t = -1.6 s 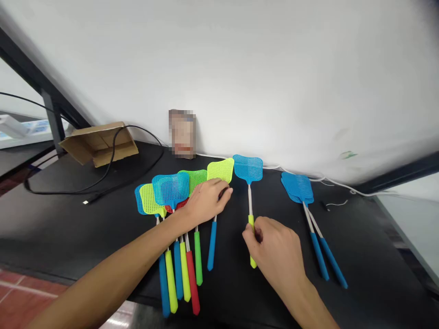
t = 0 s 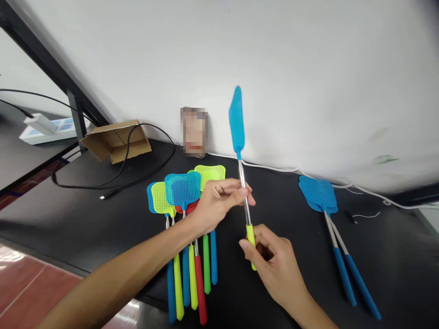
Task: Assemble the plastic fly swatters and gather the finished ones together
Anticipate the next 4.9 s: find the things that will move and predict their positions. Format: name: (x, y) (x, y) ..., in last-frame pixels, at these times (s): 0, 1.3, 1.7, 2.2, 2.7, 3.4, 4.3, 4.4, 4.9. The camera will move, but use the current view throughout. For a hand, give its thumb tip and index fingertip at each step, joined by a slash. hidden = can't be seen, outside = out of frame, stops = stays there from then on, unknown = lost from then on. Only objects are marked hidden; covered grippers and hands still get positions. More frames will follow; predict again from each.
blue fly swatter head: (237, 122) (291, 189) (289, 197) (335, 184) (269, 203) (274, 201) stops
telescopic metal rod: (244, 192) (254, 252) (249, 262) (256, 269) (240, 239) (238, 234) (242, 232) (242, 232) (240, 208)
yellow-green swatter handle: (252, 247) (275, 230) (275, 230) (275, 230) (275, 230) (262, 222) (259, 225) (259, 225) (264, 220)
left hand: (251, 188)/(251, 192) (278, 236)/(276, 239) (277, 227)/(271, 241) (277, 226)/(274, 244) (253, 201)/(250, 201) (243, 210)/(240, 205) (248, 220)/(233, 224) (246, 220)/(233, 225) (245, 198)/(237, 209)
right hand: (242, 241)/(252, 255) (289, 212)/(284, 223) (281, 214)/(282, 234) (324, 197)/(329, 216) (285, 205)/(296, 227) (259, 225)/(268, 240) (256, 227)/(268, 241) (256, 227)/(267, 240) (263, 225)/(269, 236)

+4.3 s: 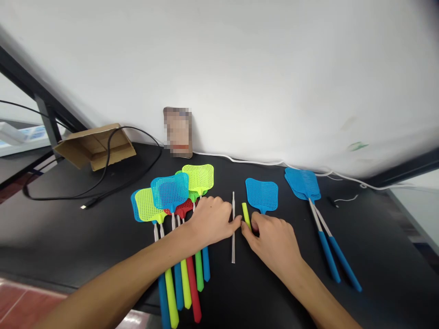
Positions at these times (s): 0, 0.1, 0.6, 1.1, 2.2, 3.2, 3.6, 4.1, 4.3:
telescopic metal rod: (233, 228) (233, 228) (228, 204) (217, 179) (226, 181) (232, 193) (232, 194) (239, 192) (249, 202)
yellow-green swatter handle: (247, 218) (247, 219) (251, 213) (253, 222) (254, 220) (253, 229) (249, 226) (218, 235) (213, 245)
left hand: (238, 215)/(224, 221) (236, 215)/(224, 222) (233, 194)/(226, 205) (214, 170)/(218, 176) (232, 181)/(233, 187) (242, 193)/(244, 207) (244, 197)/(244, 210) (243, 195)/(238, 219) (250, 207)/(245, 223)
right hand: (246, 221)/(258, 234) (246, 221)/(257, 233) (252, 218)/(258, 228) (254, 224)/(253, 224) (252, 222)/(254, 216) (251, 228)/(251, 232) (249, 229)/(250, 239) (270, 199)/(276, 202) (253, 200)/(276, 192)

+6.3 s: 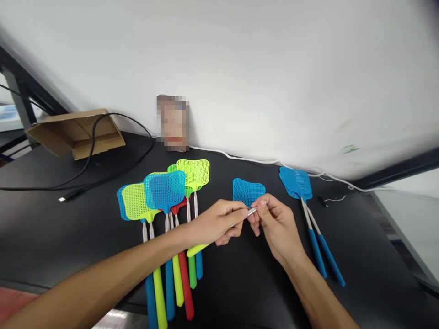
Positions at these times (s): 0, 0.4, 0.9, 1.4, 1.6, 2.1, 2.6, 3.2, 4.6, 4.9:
blue fly swatter head: (248, 192) (248, 192) (248, 192) (248, 192) (248, 192) (248, 192) (248, 192) (249, 195) (282, 177) (284, 178)
telescopic metal rod: (249, 213) (262, 209) (253, 213) (276, 210) (281, 210) (247, 215) (250, 212) (228, 198) (250, 206) (250, 206)
left hand: (250, 210)/(249, 225) (254, 215)/(255, 230) (252, 213)/(252, 229) (255, 219)/(252, 237) (254, 221)/(251, 240) (252, 213)/(248, 229) (251, 211)/(250, 229) (235, 188)/(236, 201) (247, 208)/(253, 219) (248, 209)/(252, 220)
right hand: (258, 201)/(252, 210) (290, 189)/(283, 196) (267, 197)/(262, 209) (314, 184)/(307, 193) (324, 183)/(318, 194) (253, 206)/(246, 214) (259, 204)/(251, 212) (243, 198)/(265, 180) (270, 194)/(271, 200) (269, 195)/(271, 203)

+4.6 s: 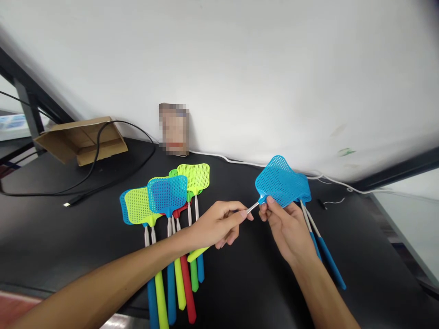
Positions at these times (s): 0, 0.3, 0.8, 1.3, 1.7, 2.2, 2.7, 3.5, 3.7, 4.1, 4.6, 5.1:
blue fly swatter head: (280, 181) (282, 181) (282, 182) (283, 182) (281, 183) (282, 184) (277, 189) (269, 198) (268, 195) (209, 155) (302, 165) (291, 185)
telescopic metal rod: (250, 209) (250, 210) (250, 210) (243, 217) (243, 220) (242, 221) (246, 216) (244, 219) (243, 216) (224, 198) (317, 203) (304, 213)
yellow-green swatter handle: (202, 250) (202, 250) (202, 250) (206, 248) (206, 250) (205, 251) (201, 252) (222, 245) (227, 244) (238, 240) (269, 245) (299, 249)
left hand: (247, 212)/(252, 223) (247, 212)/(252, 223) (249, 212)/(252, 224) (248, 210)/(254, 225) (249, 213)/(254, 229) (248, 212)/(254, 230) (250, 214)/(254, 228) (244, 222)/(235, 237) (243, 219)/(235, 235) (227, 186)/(228, 196) (234, 196)/(241, 209) (216, 174)/(222, 188)
right hand: (269, 197)/(270, 203) (268, 198)/(270, 206) (268, 197)/(269, 207) (268, 198)/(269, 209) (269, 199)/(269, 214) (268, 201)/(269, 215) (262, 204)/(268, 221) (253, 211)/(267, 223) (250, 207)/(260, 224) (229, 226)/(232, 239) (311, 216)/(317, 220) (280, 217)/(287, 220)

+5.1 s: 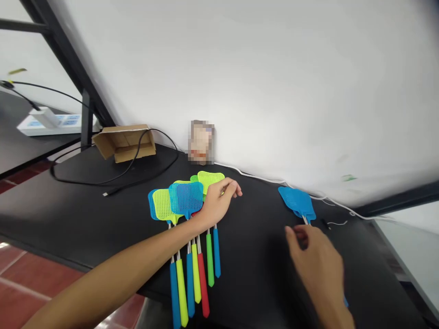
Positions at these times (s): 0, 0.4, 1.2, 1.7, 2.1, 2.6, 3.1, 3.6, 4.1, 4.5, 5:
yellow-green swatter handle: (305, 260) (327, 266) stops
yellow-green fly swatter head: (211, 180) (211, 180) (270, 165) (252, 160) (242, 161) (248, 155) (232, 151) (213, 130) (272, 174) (288, 193) (291, 192)
telescopic metal rod: (223, 207) (223, 207) (270, 192) (255, 196) (252, 199) (258, 197) (253, 193) (242, 181) (249, 222) (243, 229) (246, 236)
blue swatter handle: (217, 252) (218, 254) (264, 226) (258, 233) (260, 233) (264, 223) (267, 219) (252, 246) (268, 221) (282, 231) (282, 231)
left hand: (238, 182)/(241, 195) (224, 174)/(229, 183) (258, 204)/(261, 208) (254, 199)/(254, 206) (251, 195)/(252, 206) (258, 206)/(257, 212) (252, 192)/(249, 197) (228, 169)/(228, 173) (256, 205)/(256, 203) (262, 212)/(258, 223) (265, 215)/(260, 232)
right hand: (288, 227)/(294, 231) (221, 228)/(223, 233) (261, 211)/(252, 223) (248, 226)/(238, 235) (243, 233)/(241, 246) (255, 223)/(247, 236) (249, 223)/(244, 225) (242, 249)/(248, 261) (255, 221)/(261, 227) (269, 208)/(261, 217) (272, 207)/(269, 226)

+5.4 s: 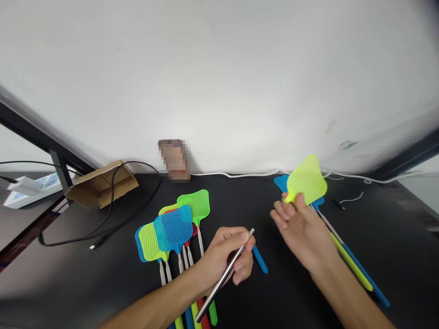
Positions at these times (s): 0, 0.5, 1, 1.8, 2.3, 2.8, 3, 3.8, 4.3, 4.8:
yellow-green fly swatter head: (307, 181) (257, 205) stops
telescopic metal rod: (226, 274) (225, 254) (224, 242) (231, 256) (230, 255) (213, 202) (208, 200) (212, 202) (218, 203) (222, 206)
blue swatter handle: (259, 259) (259, 259) (258, 256) (265, 241) (256, 232) (252, 234) (251, 235) (251, 236) (248, 236) (246, 236)
left hand: (250, 232)/(248, 252) (231, 209)/(239, 220) (232, 208)/(227, 207) (239, 231)/(223, 242) (234, 232)/(227, 244) (208, 191)/(211, 198) (204, 190)/(205, 199) (206, 191)/(209, 197) (217, 197)/(220, 202) (228, 205)/(232, 210)
right hand: (296, 194)/(286, 202) (259, 211)/(273, 230) (244, 231)/(259, 245) (256, 226)/(265, 238) (255, 230)/(262, 239) (252, 228)/(252, 229) (250, 230)/(251, 229) (251, 231)/(250, 228) stops

